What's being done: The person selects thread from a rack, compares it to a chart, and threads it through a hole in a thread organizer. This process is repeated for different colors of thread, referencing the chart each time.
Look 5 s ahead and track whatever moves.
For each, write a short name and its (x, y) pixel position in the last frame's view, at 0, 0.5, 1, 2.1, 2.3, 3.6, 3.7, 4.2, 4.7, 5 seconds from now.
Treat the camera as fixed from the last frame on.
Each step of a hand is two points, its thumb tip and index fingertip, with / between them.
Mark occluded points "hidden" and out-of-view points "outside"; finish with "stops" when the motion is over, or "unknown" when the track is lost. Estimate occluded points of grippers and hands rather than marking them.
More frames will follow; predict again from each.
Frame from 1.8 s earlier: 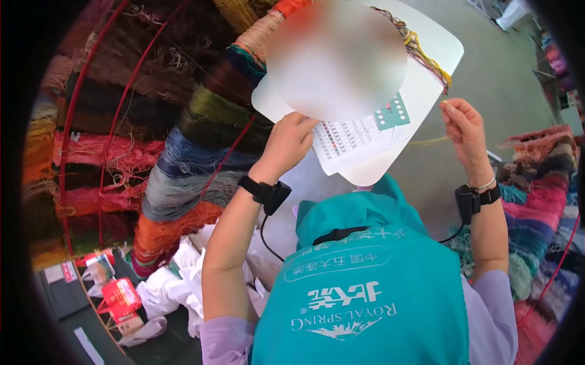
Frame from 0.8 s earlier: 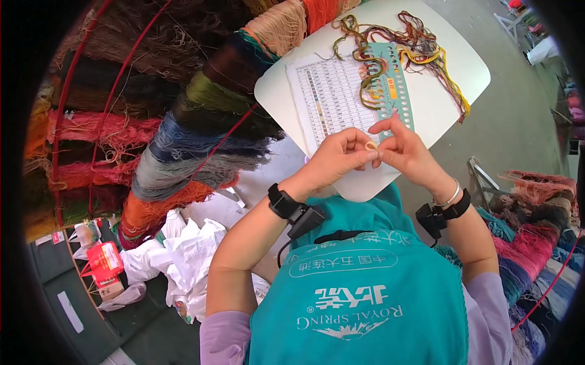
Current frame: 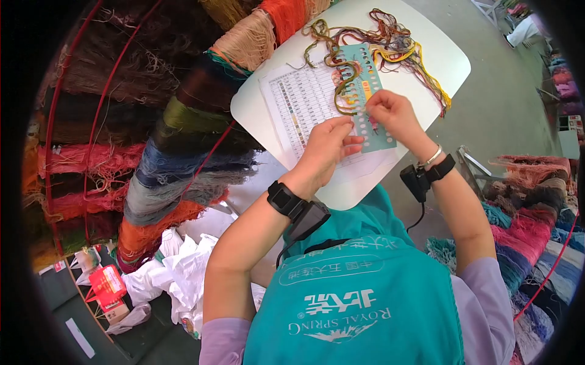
pale yellow thread: (369, 115) (370, 117) (349, 120) (344, 117) (292, 131) (275, 124) (245, 108) (387, 89) stops
left hand: (350, 123)/(357, 121) (358, 125)/(359, 118) (343, 119)/(344, 121) (326, 110)/(317, 123) (216, 139)/(208, 157) (258, 126)/(256, 128) (256, 72)/(255, 76) (301, 127)/(307, 120) (300, 155)/(309, 138) (306, 156)/(315, 137)
right hand: (368, 108)/(368, 109) (368, 117)/(369, 116) (365, 118)/(366, 116) (360, 108)/(364, 106) (362, 112)/(364, 106) (360, 127)/(361, 106) stops

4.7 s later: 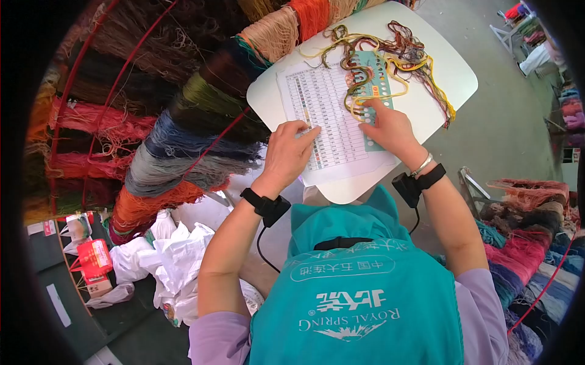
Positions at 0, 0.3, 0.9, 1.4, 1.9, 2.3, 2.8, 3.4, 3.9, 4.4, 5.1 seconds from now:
dark brown thread: hidden hidden hidden hidden hidden hidden outside (543, 178) (484, 174) (398, 135) (372, 125)
left hand: (307, 145)/(318, 130) (313, 146)/(324, 129) (210, 82)/(207, 50) unknown
right hand: (365, 127)/(368, 106) (364, 126)/(368, 107) (367, 127)/(370, 111) outside unknown

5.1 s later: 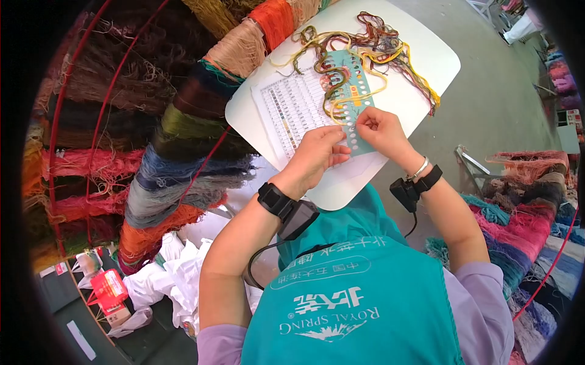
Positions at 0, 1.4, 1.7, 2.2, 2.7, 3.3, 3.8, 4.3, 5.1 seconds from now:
teal thread organizer card: (351, 100) (352, 100) (350, 99) (353, 101) (350, 101) (352, 101) (349, 98) (350, 83) (353, 73)
dark brown thread: (353, 127) (350, 116) (355, 119) (272, 138) (296, 108) (336, 106) stops
left hand: (342, 131)/(346, 131) (347, 117)/(354, 127) (357, 127)/(358, 133) (185, 146)/(180, 163) (159, 65)/(168, 52) (290, 150)/(289, 127) (302, 151)/(295, 124) (304, 149)/(301, 134) (324, 151)/(328, 135)
right hand: (359, 127)/(360, 126) (349, 111)/(352, 115) (351, 115)/(352, 117) (353, 121)/(353, 115) (350, 128)/(352, 117) (350, 130)/(351, 117) (353, 129)/(358, 91) (362, 117)/(362, 92) (390, 96)/(373, 79)

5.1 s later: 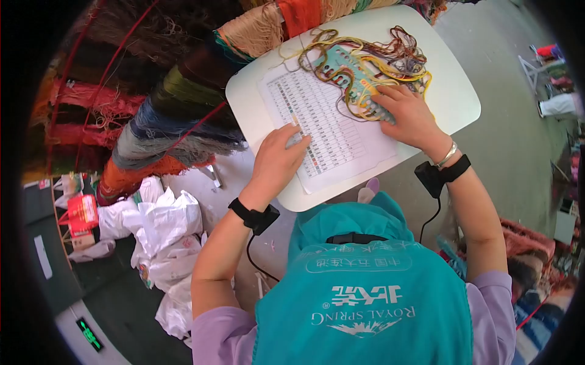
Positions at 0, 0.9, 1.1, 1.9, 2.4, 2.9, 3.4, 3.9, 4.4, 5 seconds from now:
teal thread organizer card: (359, 85) (368, 77) stops
left hand: (301, 153)/(309, 139) (327, 151)/(335, 134) (332, 150)/(335, 129) (337, 128)/(324, 109) (340, 131)/(321, 106) (316, 134)/(310, 114) (321, 158)/(323, 135) (325, 161)/(328, 137) (326, 163)/(333, 141) (326, 164)/(334, 137)
right hand: (388, 120)/(377, 97) (399, 107)/(380, 81) (403, 109)/(383, 85) unknown

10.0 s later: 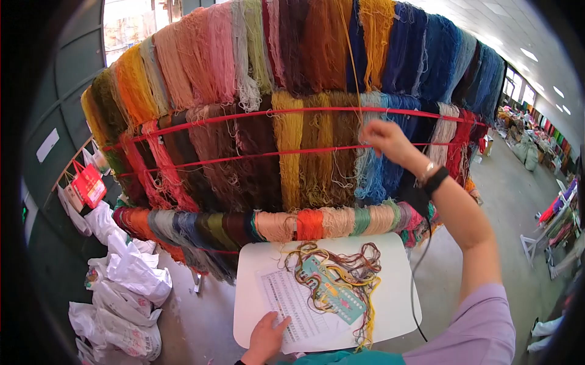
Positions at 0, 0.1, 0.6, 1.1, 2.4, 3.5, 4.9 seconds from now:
teal thread organizer card: (333, 290) (333, 290) (333, 290) (333, 290) (333, 290) (351, 293) (355, 292)
golden brown thread: (354, 68) (364, 70) (464, 290) (479, 285) (364, 294) (358, 312) (358, 312)
left hand: (279, 332)/(290, 320) (279, 333)/(289, 320) (290, 303)/(296, 291) (472, 290)/(475, 284) (360, 296)/(357, 289) (352, 317)/(351, 312) (354, 314)/(356, 315)
right hand: (365, 135)/(367, 140) (387, 167)/(391, 172) (495, 302)/(496, 304) (484, 282)/(483, 283) (368, 301)/(367, 292) (362, 312)/(364, 311) (360, 312)/(362, 311)

